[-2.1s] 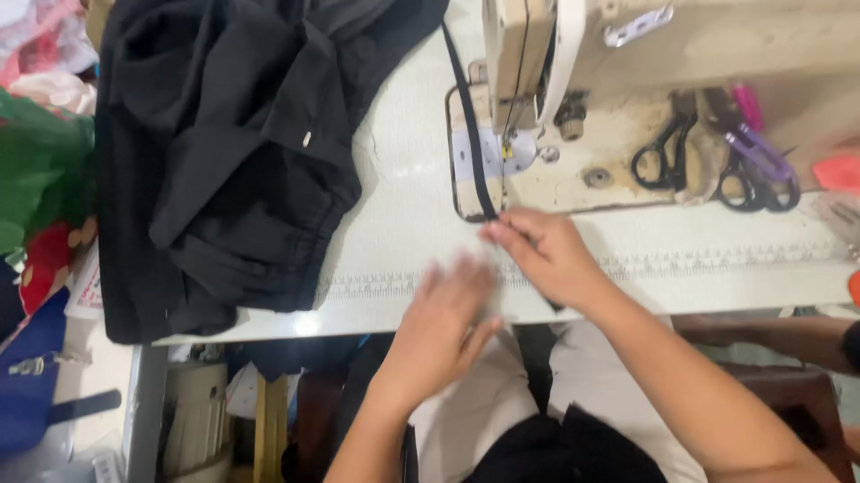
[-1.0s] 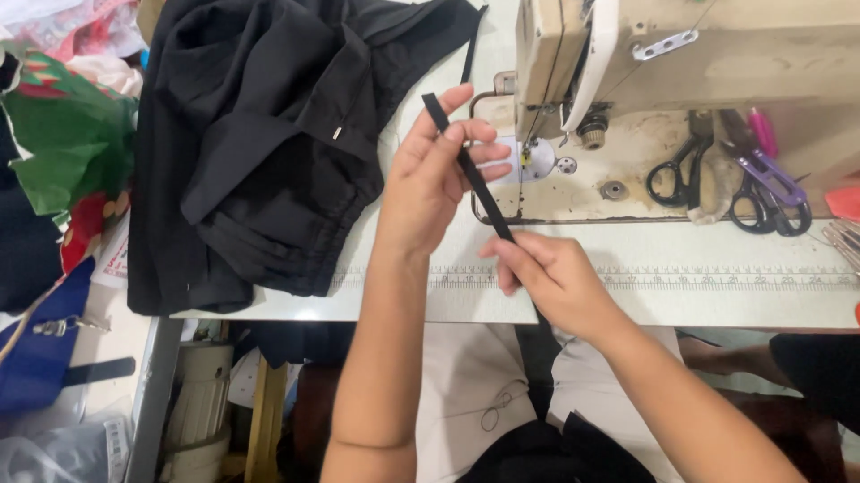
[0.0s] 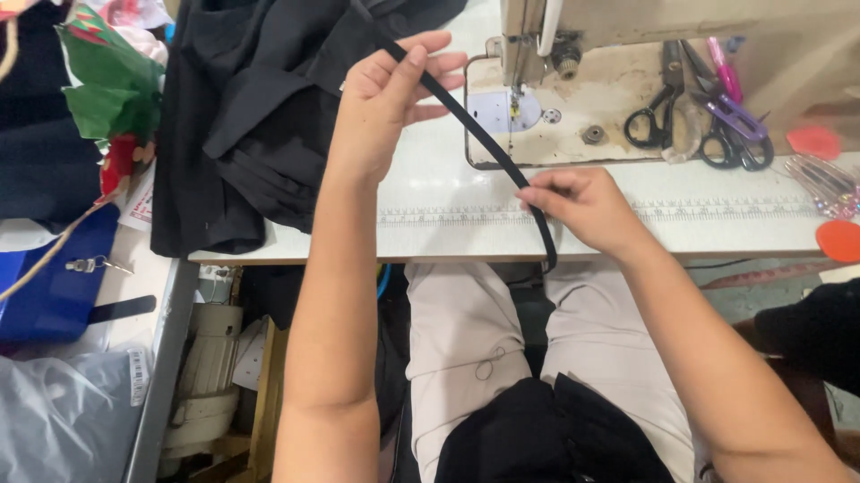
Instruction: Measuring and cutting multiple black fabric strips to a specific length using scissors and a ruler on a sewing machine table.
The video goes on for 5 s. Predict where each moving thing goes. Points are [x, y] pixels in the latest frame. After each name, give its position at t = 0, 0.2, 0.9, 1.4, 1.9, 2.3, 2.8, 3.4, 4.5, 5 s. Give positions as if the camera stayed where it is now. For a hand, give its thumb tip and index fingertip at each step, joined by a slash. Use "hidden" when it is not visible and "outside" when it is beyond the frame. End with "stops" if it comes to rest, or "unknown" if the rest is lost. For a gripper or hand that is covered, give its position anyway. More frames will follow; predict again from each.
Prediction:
long black fabric strip: [464, 118] [469, 118] [450, 104] [470, 116] [513, 67] [481, 81] [430, 115] [453, 172] [443, 146] [484, 77]
left hand: [421, 46]/[449, 39] [428, 46]/[460, 49] outside/[429, 20] [426, 119]/[444, 152] [473, 77]/[499, 50] [403, 55]/[429, 74] [266, 54]/[282, 67] [495, 121]/[510, 128] [440, 103]/[426, 77] [467, 51]/[484, 86]
right hand: [523, 195]/[522, 204] [532, 202]/[527, 205] [509, 225]/[513, 237] [524, 113]/[506, 130] [540, 75]/[530, 93] [564, 88]/[556, 123] [602, 168]/[613, 197] [581, 151]/[582, 147] [588, 141]/[594, 124] [539, 116]/[519, 97]

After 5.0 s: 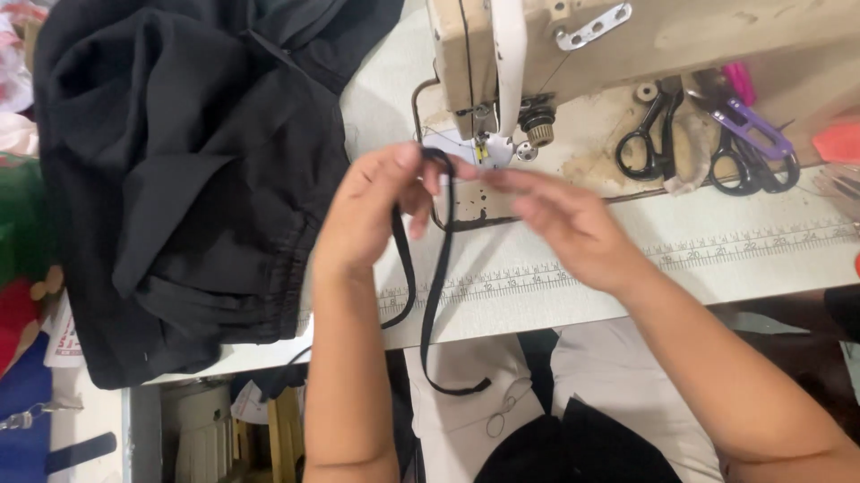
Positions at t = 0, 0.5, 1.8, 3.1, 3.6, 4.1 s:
long black fabric strip: [441, 168] [406, 190] [399, 158] [374, 208] [371, 214] [371, 202]
large black tailor's scissors: [654, 131] [654, 131] [654, 131] [654, 131] [659, 135] [589, 299]
left hand: [412, 143]/[442, 174] [349, 178]/[353, 214] [376, 149]/[378, 147] [496, 213]/[498, 198] [485, 199]/[496, 194] [481, 199]/[491, 197]
right hand: [519, 204]/[489, 177] [480, 210]/[467, 205] [484, 216]/[475, 234] [528, 213]/[534, 196] [644, 162]/[687, 144] [599, 365]/[601, 343]

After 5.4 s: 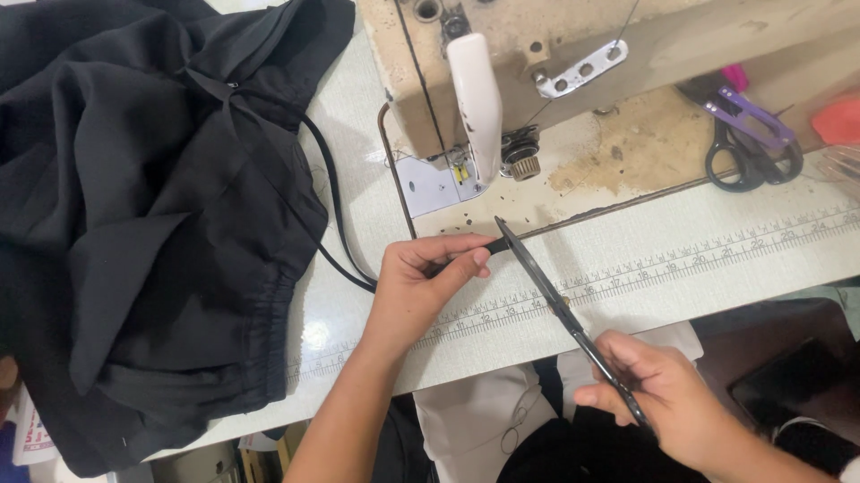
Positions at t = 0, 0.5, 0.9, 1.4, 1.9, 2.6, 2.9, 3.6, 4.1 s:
long black fabric strip: [347, 248] [326, 262] [324, 268] [314, 273] [322, 276] [322, 307] [322, 311] [320, 298] [321, 293]
large black tailor's scissors: [567, 315] [647, 168] stops
left hand: [483, 257]/[491, 242] [464, 281]/[468, 271] [476, 293]/[470, 277] [426, 319]/[433, 307] [434, 323]/[441, 314] [420, 332]/[428, 319] [426, 333]/[427, 319] [420, 339]/[421, 325] [423, 339]/[418, 327]
right hand: [574, 393]/[625, 390] [663, 235]/[689, 187] [495, 288]/[477, 280] [495, 297]/[485, 298] [516, 299]/[513, 300] [523, 302]/[522, 291] stops

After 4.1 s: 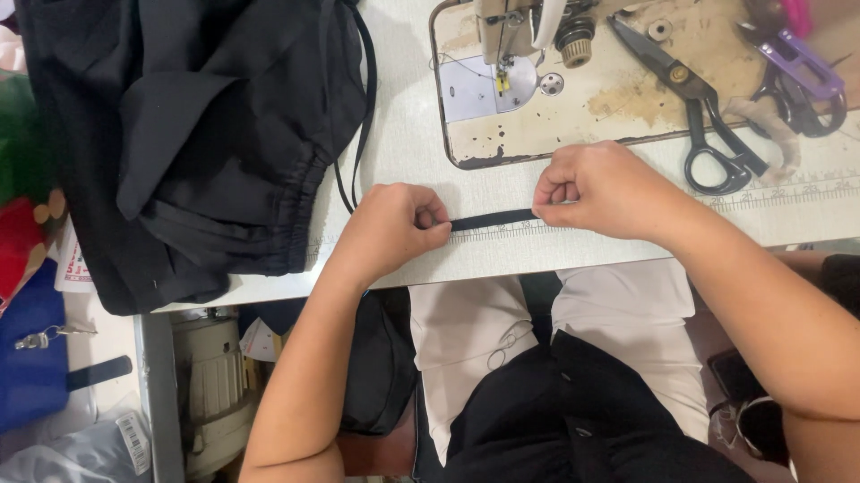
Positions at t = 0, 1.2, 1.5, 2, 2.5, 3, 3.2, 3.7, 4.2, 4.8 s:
long black fabric strip: [356, 174] [356, 169] [358, 168] [357, 172] [358, 171] [357, 170] [357, 170] [364, 122] [368, 116] [366, 115]
left hand: [445, 234]/[441, 225] [448, 234]/[442, 226] [449, 235]/[443, 227] [447, 233]/[441, 227] [444, 233]/[441, 228] [446, 234]/[441, 228] [446, 233]/[441, 227] [451, 152]/[455, 142] [467, 142]/[470, 133] [457, 146]/[460, 141]
right hand: [546, 219]/[546, 211] [535, 201]/[522, 183] [507, 217]/[490, 231] [528, 211]/[517, 222] [528, 209]/[518, 220] [530, 209]/[517, 219] [531, 208]/[517, 218] [554, 128]/[538, 116] [572, 110]/[568, 96] [553, 128]/[552, 114]

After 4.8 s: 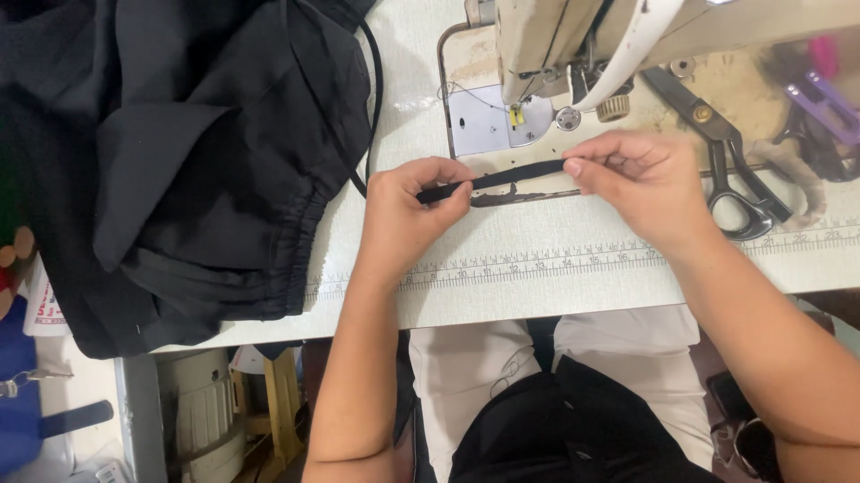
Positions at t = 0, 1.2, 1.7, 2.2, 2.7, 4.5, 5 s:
long black fabric strip: [370, 154] [355, 203] [352, 208] [353, 212] [364, 155] [482, 218] [284, 242]
left hand: [467, 189]/[471, 184] [454, 269]/[461, 261] [455, 272]/[455, 262] [456, 273]/[451, 266] [310, 251]/[294, 229] [392, 320]/[416, 303] [259, 256]/[274, 249]
right hand: [568, 170]/[568, 156] [541, 258]/[538, 256] [543, 260]/[539, 256] [541, 264]/[538, 254] [678, 165]/[677, 165] [617, 342]/[596, 325] unknown

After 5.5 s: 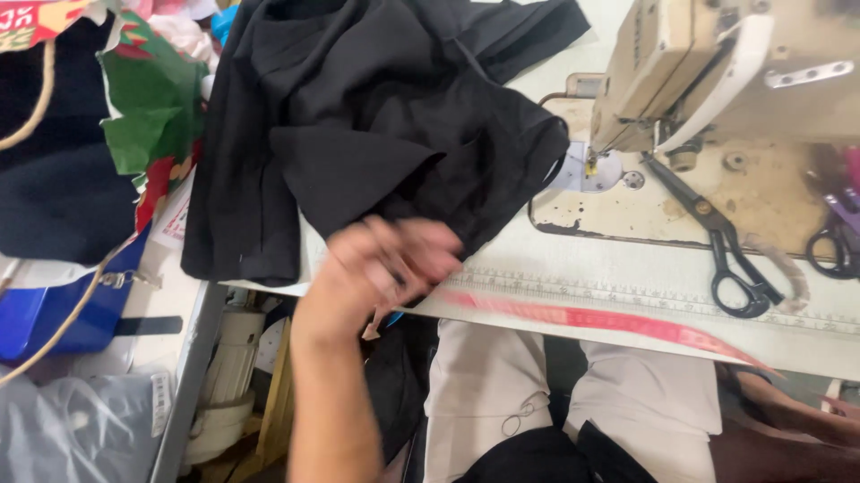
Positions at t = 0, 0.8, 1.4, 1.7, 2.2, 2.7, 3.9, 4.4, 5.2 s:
long black fabric strip: [396, 268] [480, 227] [637, 376] [522, 273] [476, 339] [432, 273] [432, 273] [486, 282] [478, 259]
pink measuring tape: [591, 319] [557, 322] [576, 254] [606, 304] [595, 297] [530, 287] [554, 273] [538, 251] [493, 260]
black trousers: [370, 134] [370, 134] [370, 134] [370, 134] [383, 130] [343, 117] [399, 148] [389, 159] [389, 159]
left hand: [406, 282]/[409, 277] [454, 242]/[466, 230] [591, 365]/[600, 369] [482, 231]/[485, 232] [472, 259]/[472, 252] [230, 122]/[226, 128] [388, 176]/[387, 172] [462, 291]/[467, 291] [462, 280]/[465, 273]
right hand: outside/[826, 396] [628, 416]/[563, 384] [563, 195]/[528, 203] [539, 194]/[564, 161] [571, 173]/[552, 162] [467, 190]/[452, 159] [509, 171]/[507, 163] [552, 259]/[538, 228] [520, 297]/[501, 276]

